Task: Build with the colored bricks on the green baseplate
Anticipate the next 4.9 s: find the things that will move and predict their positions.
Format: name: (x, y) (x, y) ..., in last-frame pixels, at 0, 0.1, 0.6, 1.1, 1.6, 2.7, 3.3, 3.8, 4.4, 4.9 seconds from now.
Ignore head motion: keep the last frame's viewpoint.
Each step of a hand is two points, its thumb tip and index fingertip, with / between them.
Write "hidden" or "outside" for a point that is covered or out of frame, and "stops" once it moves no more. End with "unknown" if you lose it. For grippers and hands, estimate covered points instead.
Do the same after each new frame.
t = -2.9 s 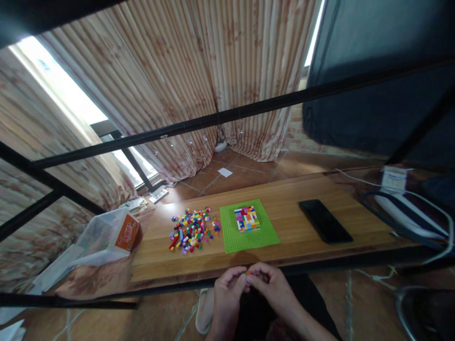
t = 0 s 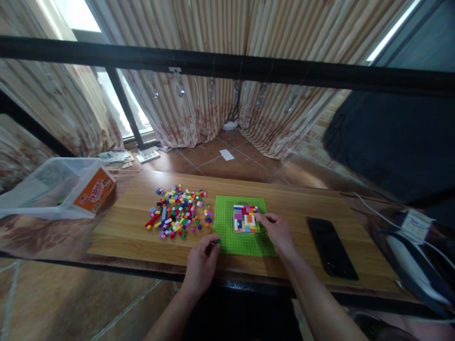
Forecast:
small dark green brick: (218, 242) (216, 240) (238, 252) (267, 228) (256, 217) (256, 213) hidden hidden hidden hidden
left hand: (220, 245)/(222, 238) (219, 245)/(220, 239) (239, 255)/(237, 251) (235, 243)/(238, 235) (221, 241)/(226, 236) (222, 242)/(227, 237) (222, 236)/(227, 229) (205, 226)/(209, 226) (232, 219)/(238, 218) (262, 216)/(264, 217)
right hand: (258, 213)/(259, 220) (265, 215)/(264, 225) (240, 259)/(236, 250) (265, 230)/(262, 229) (258, 217)/(257, 219) (256, 212)/(257, 219) (274, 224)/(268, 225) (271, 224)/(265, 226) stops

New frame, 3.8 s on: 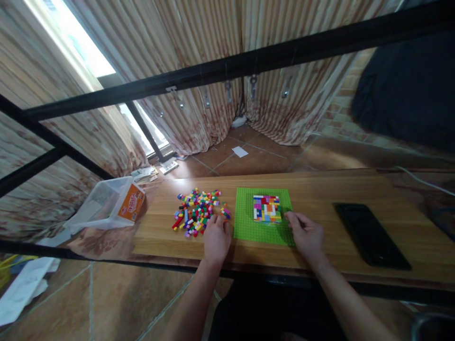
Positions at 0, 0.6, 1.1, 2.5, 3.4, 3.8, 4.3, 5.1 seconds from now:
small magenta brick: hidden hidden hidden hidden hidden hidden (222, 212) (266, 221)
left hand: (224, 223)/(227, 222) (247, 213)/(253, 212) (278, 207)/(281, 208) (277, 220)/(278, 207) (171, 237)/(162, 226) (170, 225)/(167, 216) stops
right hand: (289, 215)/(284, 217) (290, 213)/(283, 219) (291, 213)/(283, 218) (288, 213)/(282, 219) (290, 218)/(286, 218) (228, 220)/(224, 217) (224, 213)/(223, 214) (266, 225)/(267, 220)

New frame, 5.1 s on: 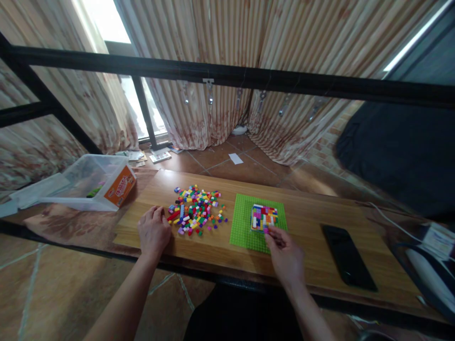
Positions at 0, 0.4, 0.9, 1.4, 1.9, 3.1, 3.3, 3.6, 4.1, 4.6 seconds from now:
small magenta brick: (266, 230) (261, 220) (259, 220) hidden hidden hidden hidden hidden hidden hidden
right hand: (266, 234)/(265, 229) (263, 224)/(261, 221) (262, 222)/(261, 219) (264, 225)/(263, 219) (265, 225)/(263, 219) (264, 223)/(265, 225) (265, 223)/(265, 225) (267, 219)/(264, 222) (265, 217)/(263, 221) (265, 218)/(260, 216)

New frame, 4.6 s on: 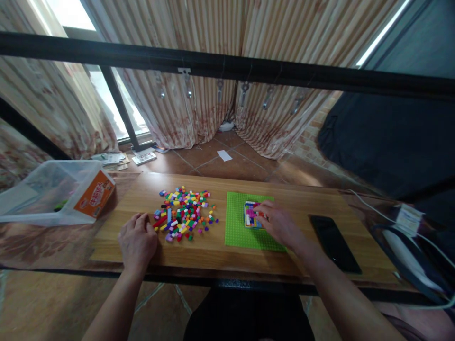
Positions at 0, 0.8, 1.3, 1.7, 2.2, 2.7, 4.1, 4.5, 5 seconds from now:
right hand: (255, 216)/(251, 214) (254, 216)/(253, 219) (255, 215)/(254, 218) (259, 216)/(254, 216) (259, 216)/(253, 218) (271, 218)/(271, 220) (266, 223)/(260, 224) (269, 231)/(256, 221) (257, 251)/(248, 240)

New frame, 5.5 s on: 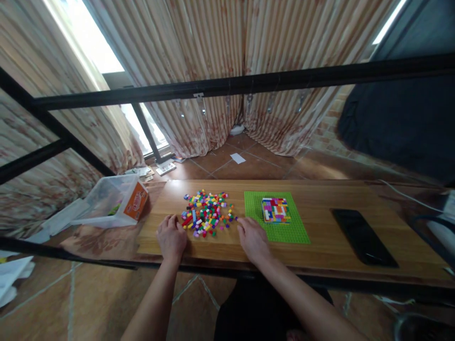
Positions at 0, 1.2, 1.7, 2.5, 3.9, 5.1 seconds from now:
small purple brick: (236, 218) (286, 211) (285, 210) (284, 214) hidden hidden
right hand: (240, 226)/(235, 224) (287, 214)/(286, 214) (285, 211)/(285, 211) (284, 211)/(286, 216) (246, 230)/(243, 230) (275, 211)/(274, 212)

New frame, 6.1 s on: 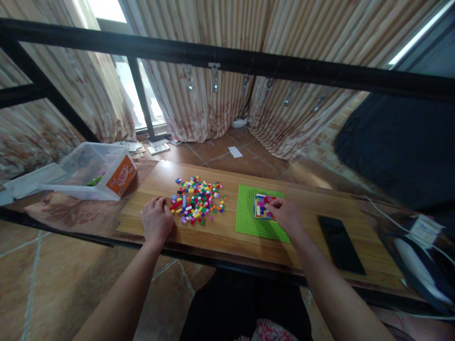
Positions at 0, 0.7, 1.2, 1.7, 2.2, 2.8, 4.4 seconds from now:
right hand: (266, 205)/(268, 209) (236, 219)/(233, 221) (222, 213)/(219, 212) (230, 223)/(226, 224) (272, 211)/(269, 208) (264, 208)/(259, 208) unknown

